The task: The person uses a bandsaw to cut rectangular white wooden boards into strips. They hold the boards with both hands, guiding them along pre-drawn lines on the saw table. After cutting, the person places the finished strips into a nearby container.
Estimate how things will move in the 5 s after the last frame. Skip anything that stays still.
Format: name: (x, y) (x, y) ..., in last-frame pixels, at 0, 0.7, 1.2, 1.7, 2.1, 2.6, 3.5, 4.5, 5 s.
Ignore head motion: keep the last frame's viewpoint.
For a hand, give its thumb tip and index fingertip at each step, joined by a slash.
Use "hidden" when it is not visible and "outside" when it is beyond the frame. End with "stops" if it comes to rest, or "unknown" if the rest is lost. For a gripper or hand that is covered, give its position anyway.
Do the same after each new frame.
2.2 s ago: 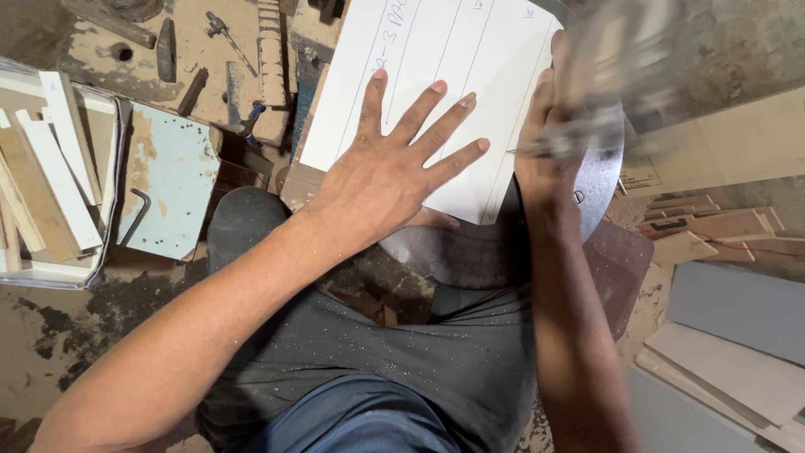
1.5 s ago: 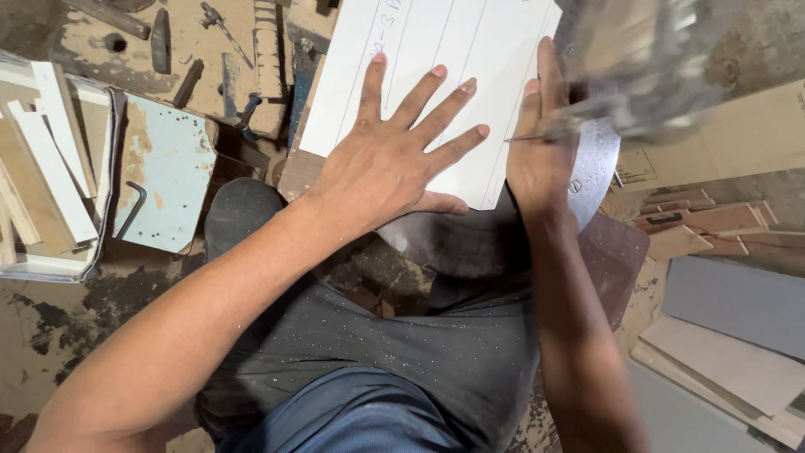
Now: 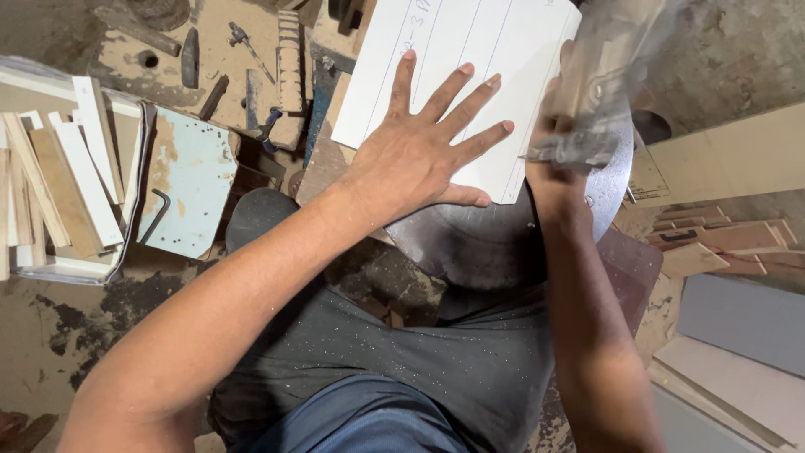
white board with blue lines: (455, 73) (457, 76) (461, 76) (464, 75) (463, 67) (465, 63) (465, 59) (427, 124) (376, 199)
narrow white wooden strip: hidden hidden hidden hidden hidden hidden hidden (573, 228) (535, 273)
left hand: (485, 214)/(510, 126) (487, 209)/(510, 123) (489, 211)/(515, 126) (494, 209)/(519, 122) (494, 205)/(519, 116) (494, 198)/(518, 108) (495, 195)/(519, 105) (469, 263)/(481, 171) (329, 162)/(279, 69)
right hand: (555, 85)/(569, 50) (553, 77)/(565, 40) (562, 105)/(575, 41) (558, 116)/(588, 62) (565, 83)/(582, 40) (565, 85)/(582, 46) (563, 72)/(579, 36) (621, 175)/(631, 148) (538, 256)/(526, 238)

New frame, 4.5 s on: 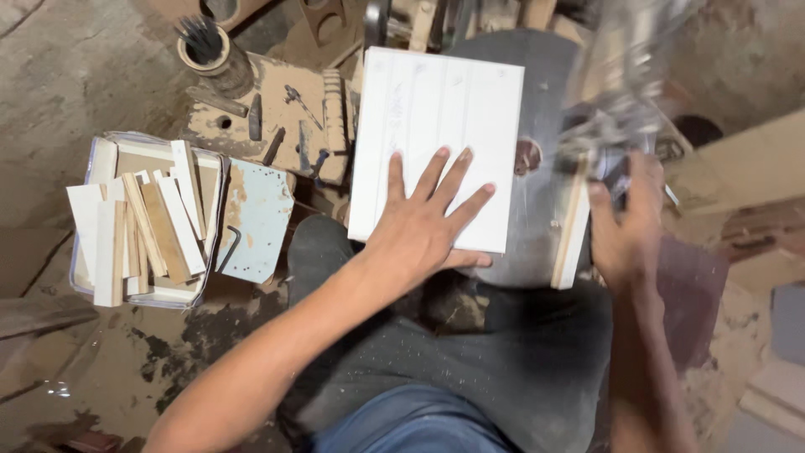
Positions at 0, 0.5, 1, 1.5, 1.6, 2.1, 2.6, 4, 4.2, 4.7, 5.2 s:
white board with blue lines: (436, 152) (403, 220) (467, 289) (459, 256) (457, 253) (458, 248) (459, 242) (460, 236) stops
narrow white wooden strip: (572, 224) (563, 281) hidden hidden hidden hidden hidden hidden hidden hidden hidden
left hand: (486, 265)/(486, 185) (362, 190)/(323, 127) (446, 372)/(462, 369) (402, 314)/(443, 277) (406, 314)/(447, 277) (409, 312)/(448, 273) (408, 307)/(449, 267) (406, 300)/(449, 262) (407, 299)/(448, 260) (408, 296)/(449, 258) (405, 293)/(449, 258)
right hand: (618, 177)/(628, 154) (565, 266)/(553, 251) (579, 298)/(596, 267) (532, 235)/(544, 195) (530, 232)/(542, 192) (530, 224)/(543, 189) (531, 219)/(542, 185) (531, 222)/(540, 190) (530, 216)/(542, 183) (532, 214)/(543, 179) (528, 218)/(534, 195)

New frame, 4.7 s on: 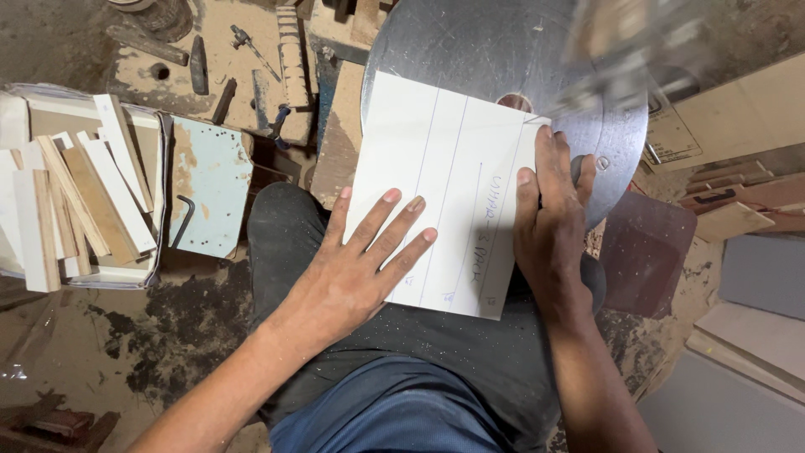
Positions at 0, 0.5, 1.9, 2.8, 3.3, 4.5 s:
white board with blue lines: (445, 198) (448, 195) (453, 187) (450, 178) (454, 174) (453, 164)
left hand: (384, 269)/(432, 230) (380, 265)/(433, 229) (393, 262)/(442, 219) (395, 255)/(437, 214) (395, 252)/(440, 212) (395, 246)/(442, 202)
right hand: (530, 176)/(546, 133) (527, 182)/(537, 154) (539, 172)/(560, 129) (534, 160)/(552, 120) (538, 158)/(554, 114) (538, 144)/(552, 108)

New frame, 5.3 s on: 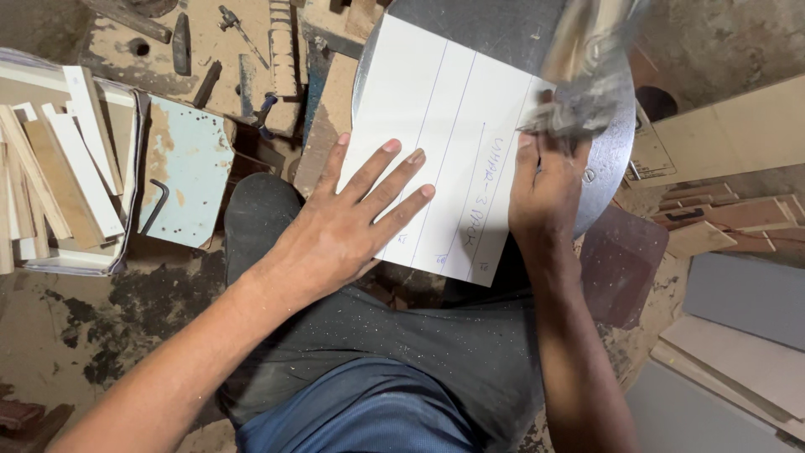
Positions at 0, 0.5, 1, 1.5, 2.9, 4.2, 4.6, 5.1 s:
white board with blue lines: (444, 152) (444, 149) (441, 141) (441, 137) (447, 128) (451, 118) (455, 113) (456, 110)
left hand: (381, 227)/(431, 187) (383, 227)/(432, 184) (407, 282)/(431, 178) (408, 274)/(431, 176) (414, 262)/(438, 166) (420, 256)/(441, 155) (423, 249)/(445, 148) (422, 247)/(446, 146)
right hand: (530, 142)/(544, 101) (528, 138)/(547, 94) (526, 137)/(542, 94) (526, 130)/(542, 86) (529, 122)/(541, 83) (552, 111)/(567, 74) (559, 106)/(576, 62) (545, 114)/(553, 84)

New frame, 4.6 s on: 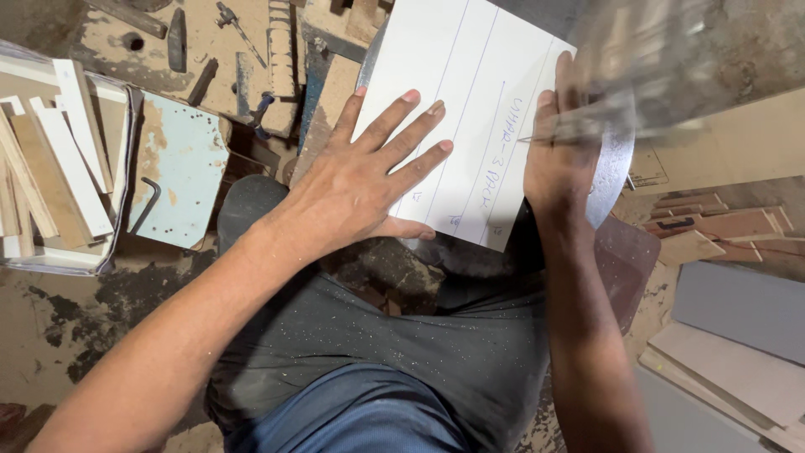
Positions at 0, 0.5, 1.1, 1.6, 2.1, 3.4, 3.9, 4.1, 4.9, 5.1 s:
white board with blue lines: (459, 112) (460, 108) (455, 103) (460, 96) (465, 94) (458, 81) (463, 79) stops
left hand: (425, 247)/(449, 146) (423, 245)/(450, 144) (422, 243)/(451, 142) (425, 237)/(451, 134) (428, 234)/(451, 132) (427, 221)/(454, 123) (427, 215)/(456, 121) (430, 213)/(455, 117) (430, 211)/(456, 112) (432, 208)/(456, 109)
right hand: (562, 108)/(579, 64) (547, 115)/(556, 86) (551, 100)/(564, 61) (554, 106)/(564, 59) (570, 110)/(575, 67) (527, 155)/(540, 114) (528, 156)/(543, 109) (528, 154)/(545, 110) (526, 146)/(539, 104) (526, 148)/(539, 112)

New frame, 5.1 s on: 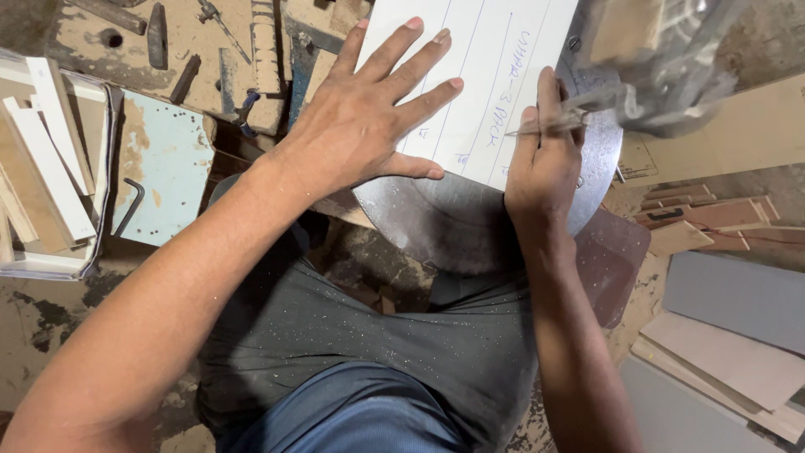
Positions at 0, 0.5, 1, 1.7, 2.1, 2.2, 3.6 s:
white board with blue lines: (463, 47) (467, 44) (471, 42) (470, 40) (472, 41) (473, 37) (478, 28)
left hand: (436, 185)/(459, 83) (438, 184)/(465, 79) (442, 178)/(467, 75) (438, 181)/(467, 75) (443, 175)/(469, 74) (442, 175)/(467, 75) (450, 160)/(471, 58)
right hand: (528, 125)/(540, 88) (534, 120)/(545, 77) (541, 119)/(553, 85) (534, 125)/(548, 89) (536, 121)/(553, 80) (537, 114)/(555, 72) (545, 96)/(564, 57)

